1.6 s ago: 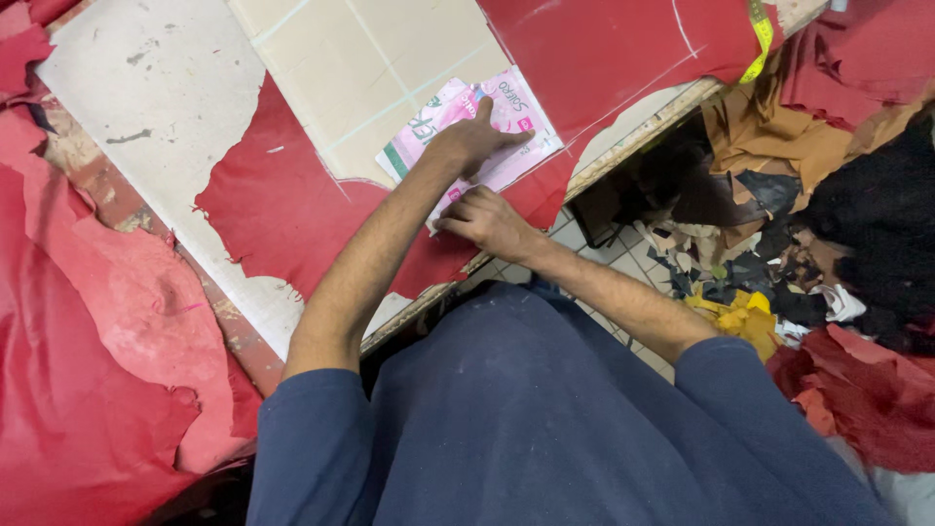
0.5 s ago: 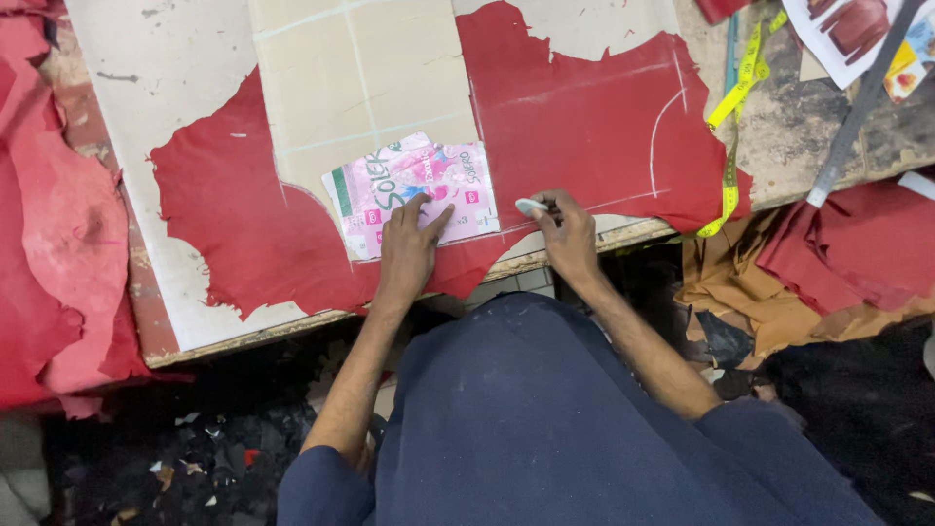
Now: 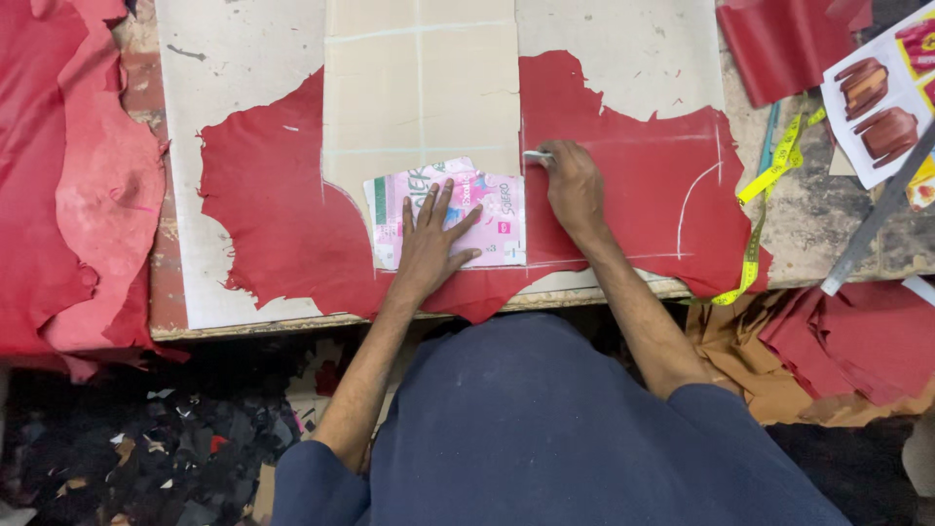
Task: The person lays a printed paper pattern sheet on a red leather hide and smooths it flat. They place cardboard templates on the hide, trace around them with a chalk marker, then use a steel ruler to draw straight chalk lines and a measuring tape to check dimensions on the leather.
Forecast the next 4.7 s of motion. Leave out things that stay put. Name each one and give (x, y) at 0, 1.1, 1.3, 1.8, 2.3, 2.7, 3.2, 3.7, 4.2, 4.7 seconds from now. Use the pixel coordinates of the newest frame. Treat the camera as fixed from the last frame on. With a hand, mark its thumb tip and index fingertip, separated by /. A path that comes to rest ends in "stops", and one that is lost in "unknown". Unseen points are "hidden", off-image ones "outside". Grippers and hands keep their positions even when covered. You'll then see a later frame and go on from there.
cardboard template with pink printed end: (424, 99) (431, 85) (427, 76) (429, 85) (425, 85) (424, 92) (429, 99) (446, 109) (600, 0) (623, 17)
pale tailor's chalk: (538, 155) (338, 150) (320, 148) (325, 154) (426, 152) (532, 270) (525, 249) (580, 229) hidden hidden
steel ruler: (887, 205) (887, 205) (887, 205) (887, 205) (887, 205) (887, 205) (887, 205) (887, 205) outside (929, 171)
left hand: (478, 257)/(479, 208) (501, 267)/(503, 172) (504, 261)/(490, 160) (506, 261)/(493, 162) (477, 233)/(437, 172) (399, 222)/(351, 200) (407, 212)/(366, 191) (431, 217)/(406, 205) (712, 54)/(722, 41) (755, 364)/(785, 337)
right hand: (544, 158)/(544, 149) (349, 150)/(342, 143) (333, 149)/(326, 145) (343, 156)/(332, 151) (441, 157)/(432, 141) (537, 273)/(538, 266) (532, 249)/(531, 242) (583, 231)/(577, 219) (879, 224)/(877, 212) (809, 251)/(846, 258)

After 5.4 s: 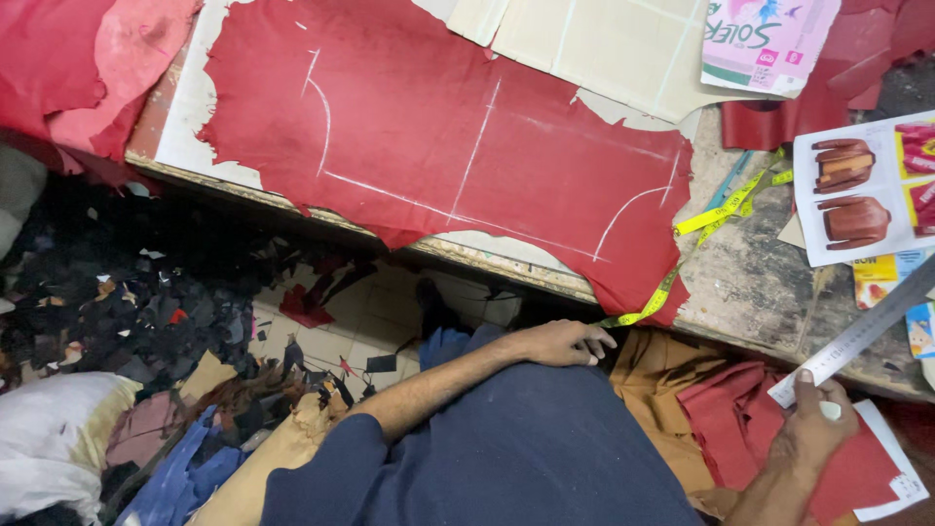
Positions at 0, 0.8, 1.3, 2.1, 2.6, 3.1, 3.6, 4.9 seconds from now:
pale tailor's chalk: (830, 411) (668, 176) (685, 178) (668, 197) (669, 196) (665, 218) (664, 207) (668, 216)
steel ruler: (874, 321) (495, 137) (477, 112) (467, 99) (465, 97) (469, 96) (470, 92) (476, 91)
left hand: (593, 363)/(613, 343) (442, 176)/(430, 153) (388, 110)/(344, 88) (385, 110)/(368, 82) (377, 106)/(362, 81) (404, 122)/(357, 85) stops
right hand: (804, 374)/(806, 377) (643, 180)/(650, 179) (648, 182)/(663, 163) (645, 187)/(649, 169) (641, 184)/(648, 167) (642, 200)/(655, 179) (644, 188)/(660, 171) (656, 193)/(666, 186)

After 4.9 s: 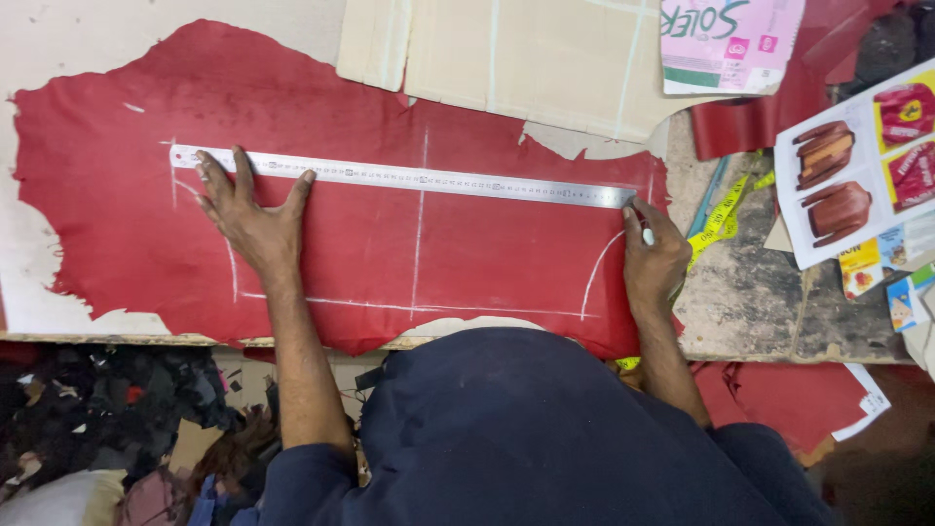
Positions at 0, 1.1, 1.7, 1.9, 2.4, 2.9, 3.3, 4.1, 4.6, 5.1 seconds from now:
pale tailor's chalk: (647, 237) (655, 214) (616, 181) (593, 180) (292, 142) (209, 129) (618, 172) (754, 256) stops
steel ruler: (405, 178) (415, 173) (393, 173) (391, 171) (304, 152) (346, 157) (416, 160) (394, 177) (441, 270) (451, 292)
left hand: (315, 178)/(236, 148) (318, 170)/(210, 152) (336, 177)/(212, 155) (338, 175)/(214, 155) (345, 161)/(222, 147) (342, 157)/(222, 144) (342, 161)/(223, 149) (342, 171)/(350, 169) (432, 267)/(440, 270) (399, 285)/(414, 275)
right hand: (630, 212)/(639, 201) (625, 207)/(640, 190) (639, 191)/(631, 178) (619, 189)/(606, 174) (320, 147)/(307, 138) (234, 129)/(231, 121) (642, 184)/(633, 168) (719, 277)/(739, 254) (648, 337)/(653, 314) (622, 332)/(621, 295)

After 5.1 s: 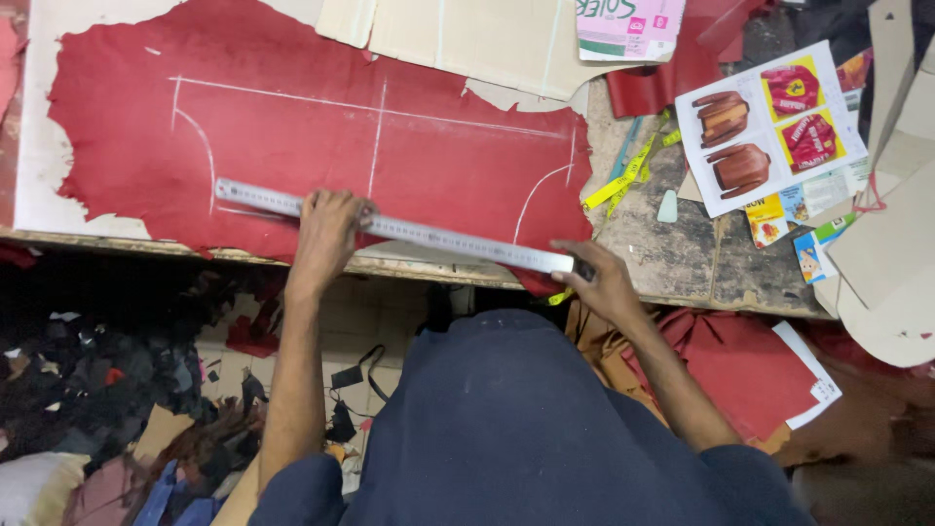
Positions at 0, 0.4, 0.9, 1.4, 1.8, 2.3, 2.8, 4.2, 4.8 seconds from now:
steel ruler: (402, 229) (357, 114) (374, 95) (374, 100) (361, 101) (383, 102) (398, 105) (380, 100) (385, 103)
teal utility knife: (624, 149) (624, 149) (624, 149) (624, 149) (624, 149) (624, 149) (624, 149) (624, 149) (635, 134)
left hand: (355, 219)/(369, 211) (315, 131)/(314, 93) (206, 72)/(211, 61) (187, 82)/(198, 71) (185, 91)/(196, 77) (183, 81)/(188, 66) (189, 77)/(191, 65) (175, 85)/(196, 75) (209, 74)/(277, 75)
right hand: (558, 281)/(557, 245) (507, 152)/(501, 133) (549, 128)/(547, 109) (576, 138)/(564, 123) (580, 144)/(576, 125) (585, 145)/(584, 128) (601, 155)/(596, 134) (591, 142)/(591, 119) (636, 137)/(654, 126)

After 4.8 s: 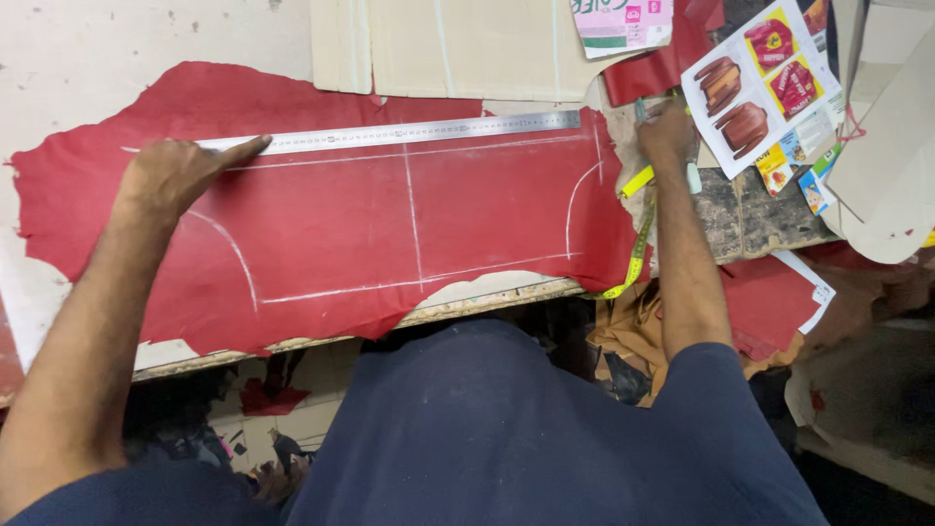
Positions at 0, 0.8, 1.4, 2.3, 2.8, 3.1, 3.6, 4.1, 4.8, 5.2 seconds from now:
steel ruler: (380, 134) (326, 122) (297, 114) (335, 118) (420, 126) (434, 116) (430, 121) (413, 129) (400, 131) (400, 131)
teal utility knife: (641, 114) (263, 178) (254, 161) (481, 146) (486, 145) (487, 147) (646, 128) (658, 120) (607, 150) (606, 186)
left hand: (184, 151)/(260, 134) (272, 139)/(322, 151) (280, 146)/(326, 151) (285, 159)/(320, 165) (406, 135)/(444, 133) (387, 130)/(424, 143) (371, 128)/(421, 139) (379, 125)/(418, 125) (581, 130)/(587, 113) (583, 134)/(585, 126)
right hand: (637, 114)/(652, 101) (251, 190)/(232, 181) (220, 182)/(206, 173) (465, 163)/(452, 161) (445, 166)/(428, 156) (435, 165)/(430, 156) (600, 142)/(593, 138) (607, 133)/(603, 125) (594, 143)/(596, 137) (595, 181)/(597, 175)

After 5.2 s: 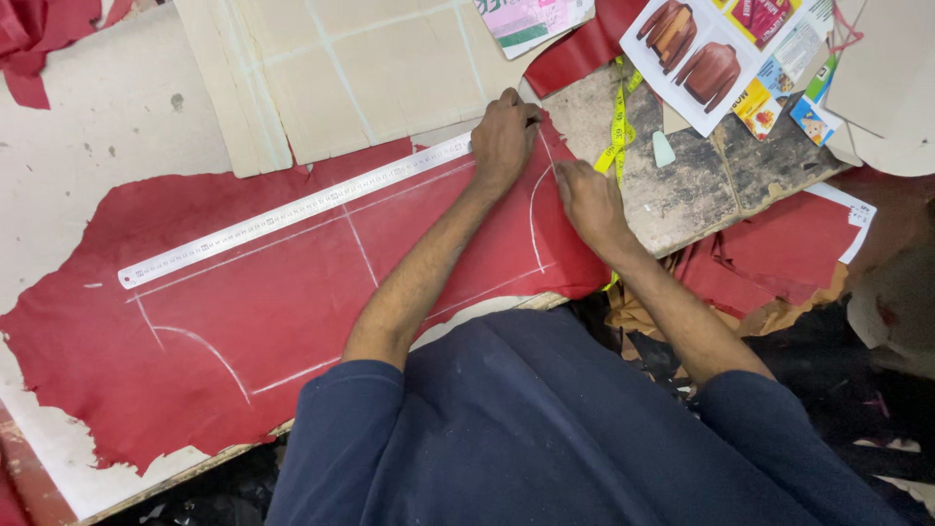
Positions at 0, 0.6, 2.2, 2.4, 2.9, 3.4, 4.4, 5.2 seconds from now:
steel ruler: (321, 200) (321, 200) (321, 200) (321, 200) (321, 200) (349, 187) (375, 350) (380, 353)
teal utility knife: (570, 183) (551, 215) (568, 303) (571, 310) (619, 191) (472, 110) (535, 239) (554, 251)
left hand: (537, 128)/(536, 119) (566, 159)/(568, 148) (591, 161)/(582, 151) (587, 157)/(576, 148) (524, 198)/(521, 165) (317, 326)/(254, 361) (317, 373)/(275, 401) (348, 352)/(297, 360)
right hand: (560, 177)/(560, 169) (552, 186)/(557, 183) (558, 300)/(562, 286) (564, 316)/(565, 297) (607, 199)/(611, 181) (471, 122)/(461, 97) (528, 255)/(524, 248) (547, 265)/(541, 243)

